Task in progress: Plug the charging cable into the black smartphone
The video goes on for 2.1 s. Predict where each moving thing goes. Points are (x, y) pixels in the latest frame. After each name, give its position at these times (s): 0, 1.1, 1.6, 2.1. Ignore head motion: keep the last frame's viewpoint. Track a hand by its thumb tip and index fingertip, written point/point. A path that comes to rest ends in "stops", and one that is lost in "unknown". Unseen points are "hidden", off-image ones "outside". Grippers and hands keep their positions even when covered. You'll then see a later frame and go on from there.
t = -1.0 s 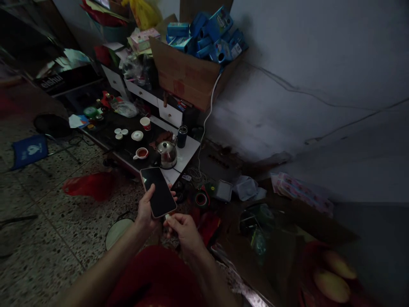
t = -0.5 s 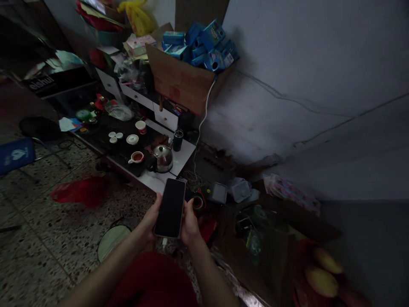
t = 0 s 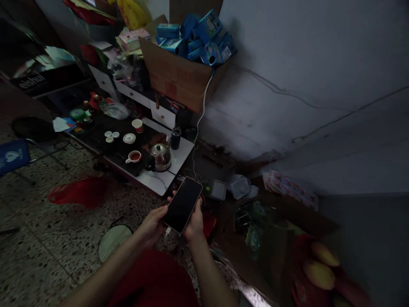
black smartphone: (183, 205) (185, 205) (185, 205) (188, 215)
white charging cable: (168, 232) (172, 234) (172, 234) (176, 241)
left hand: (171, 207)/(175, 207) (172, 211)/(177, 207) (173, 209)/(177, 206) (178, 216)/(182, 214)
right hand: (198, 197)/(176, 192) (201, 198)/(177, 194) (201, 199)/(179, 195) (203, 208)/(182, 201)

